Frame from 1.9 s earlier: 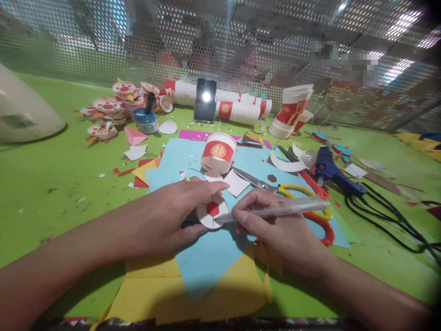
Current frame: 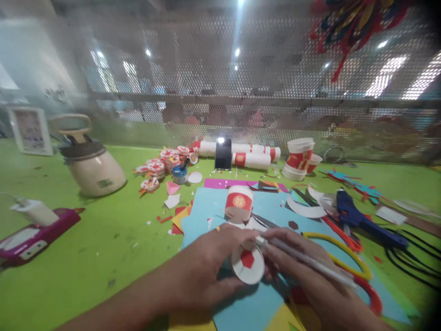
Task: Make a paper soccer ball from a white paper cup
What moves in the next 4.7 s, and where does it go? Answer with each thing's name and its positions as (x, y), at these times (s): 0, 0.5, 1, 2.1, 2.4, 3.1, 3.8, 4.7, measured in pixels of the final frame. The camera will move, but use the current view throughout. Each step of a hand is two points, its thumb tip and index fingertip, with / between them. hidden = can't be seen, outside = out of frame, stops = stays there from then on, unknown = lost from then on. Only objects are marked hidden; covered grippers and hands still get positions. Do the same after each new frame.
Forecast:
white paper disc with red hexagon: (247, 261) (242, 260) stops
translucent white pen: (307, 260) (305, 249) (301, 255) (300, 265) stops
left hand: (254, 284)/(265, 244) (239, 278)/(251, 237) (238, 277)/(251, 238) (237, 276)/(250, 236) stops
right hand: (268, 243)/(262, 243) (270, 245)/(264, 253) (265, 258)/(268, 264) (263, 263)/(267, 275) (264, 263)/(266, 275) (261, 264)/(264, 274) stops

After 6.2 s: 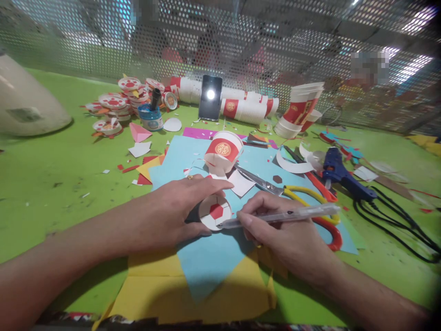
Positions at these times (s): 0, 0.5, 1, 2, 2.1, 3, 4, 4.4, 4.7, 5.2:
white paper disc with red hexagon: (216, 211) (216, 212) (216, 212) (218, 212) (218, 214) (224, 220) (226, 219) (226, 214) (223, 210) (216, 208)
translucent white pen: (278, 217) (279, 216) (278, 219) (277, 217) (276, 218) (283, 207) (284, 208) (285, 207) (285, 208) (291, 200)
left hand: (213, 225)/(231, 190) (213, 225)/(233, 190) (213, 225)/(233, 192) (220, 224)/(239, 197) (222, 225)/(241, 197) (215, 235)/(245, 190) (223, 240)/(255, 184) (226, 229)/(258, 184) (226, 226)/(251, 185) (214, 222)/(231, 182)
right hand: (239, 217)/(244, 227) (239, 214)/(240, 223) (240, 219)/(245, 229) (241, 222)/(244, 231) (241, 222)/(244, 232) (237, 201)/(233, 197) (236, 207)/(235, 196) (236, 206)/(238, 195) (232, 209)/(238, 199) (254, 192)/(243, 207)

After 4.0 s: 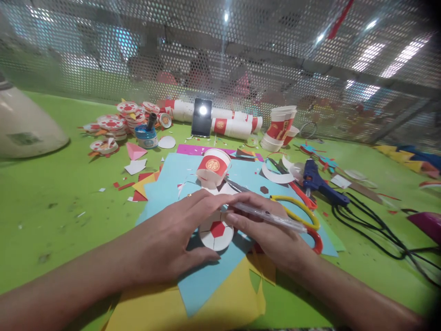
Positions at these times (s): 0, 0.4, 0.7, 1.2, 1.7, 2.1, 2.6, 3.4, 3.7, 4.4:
white paper disc with red hexagon: (216, 230) (217, 225) (214, 221) (209, 220) stops
translucent white pen: (266, 216) (267, 216) (266, 217) (271, 208) (263, 220) (263, 220) (262, 221) (261, 222) (262, 219) (261, 224)
left hand: (215, 250)/(239, 196) (217, 240)/(242, 196) (217, 236)/(237, 197) (207, 234)/(221, 195) (204, 239)/(218, 204) (203, 238)/(220, 199) (204, 237)/(220, 199) (205, 237)/(220, 199) stops
right hand: (225, 218)/(225, 207) (226, 217)/(227, 206) (222, 219)/(227, 211) (240, 204)/(232, 218) (231, 226)/(234, 232) (230, 226)/(233, 233) (230, 227)/(235, 234) (231, 228)/(235, 236) (231, 227)/(234, 232) (231, 231)/(235, 238)

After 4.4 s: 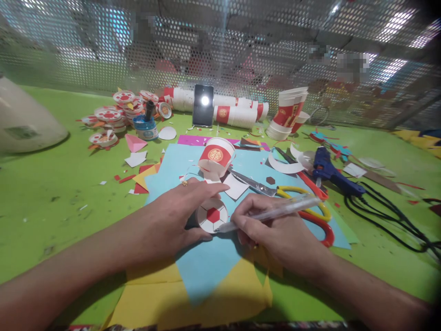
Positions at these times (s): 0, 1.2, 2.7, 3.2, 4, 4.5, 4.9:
white paper disc with red hexagon: (212, 215) (214, 216) (224, 211) (225, 223) (214, 220) (219, 219) (212, 217)
translucent white pen: (267, 216) (268, 215) (282, 206) (284, 208) (275, 211) (280, 218) (289, 202)
left hand: (210, 229)/(227, 190) (213, 228)/(232, 195) (219, 225)/(236, 191) (221, 240)/(237, 200) (201, 238)/(235, 193) (218, 238)/(237, 193) (207, 233)/(225, 193)
right hand: (236, 224)/(240, 231) (233, 222)/(239, 229) (234, 208)/(239, 200) (236, 207)/(240, 207) (232, 210)/(237, 204) (228, 223)/(236, 207) (259, 186)/(239, 210)

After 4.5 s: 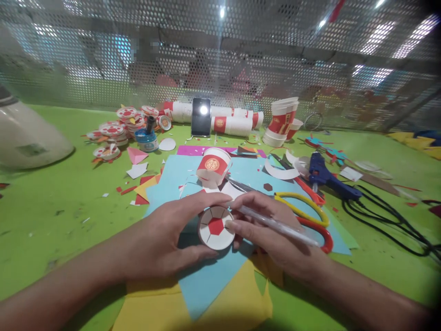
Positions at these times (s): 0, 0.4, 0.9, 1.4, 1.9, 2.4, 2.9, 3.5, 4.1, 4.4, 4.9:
translucent white pen: (274, 224) (282, 209) (268, 225) stops
left hand: (216, 246)/(233, 201) (206, 242)/(222, 201) (203, 242)/(217, 212) (203, 242)/(218, 211) (206, 239)/(219, 214) (205, 240)/(220, 214) (207, 239)/(221, 216) (206, 240)/(222, 216) (205, 241)/(221, 218) (205, 241)/(222, 219) (205, 241)/(221, 224)
right hand: (225, 231)/(233, 214) (253, 194)/(236, 217) (230, 225)/(237, 235) (230, 223)/(237, 235) (229, 223)/(238, 235) (230, 223)/(238, 233) (230, 223)/(239, 235) (230, 223)/(237, 234) (233, 225)/(240, 237) (231, 223)/(238, 235) (230, 223)/(238, 235)

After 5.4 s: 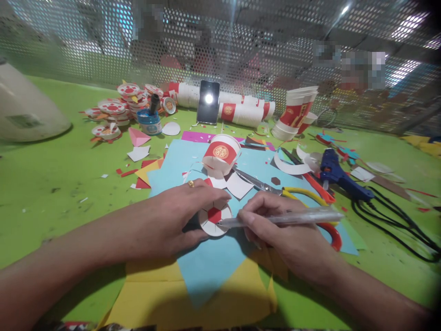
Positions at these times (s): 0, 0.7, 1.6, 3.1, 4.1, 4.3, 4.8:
translucent white pen: (281, 219) (280, 220) (281, 222) (281, 225) hidden (382, 166) (306, 194)
left hand: (210, 230)/(227, 213) (210, 230)/(229, 212) (208, 231)/(228, 211) (216, 232)/(236, 210) (202, 239)/(223, 218) (204, 239)/(224, 212) (210, 234)/(229, 192)
right hand: (238, 213)/(246, 228) (238, 215)/(247, 229) (241, 222)/(248, 236) (241, 223)/(247, 236) unknown

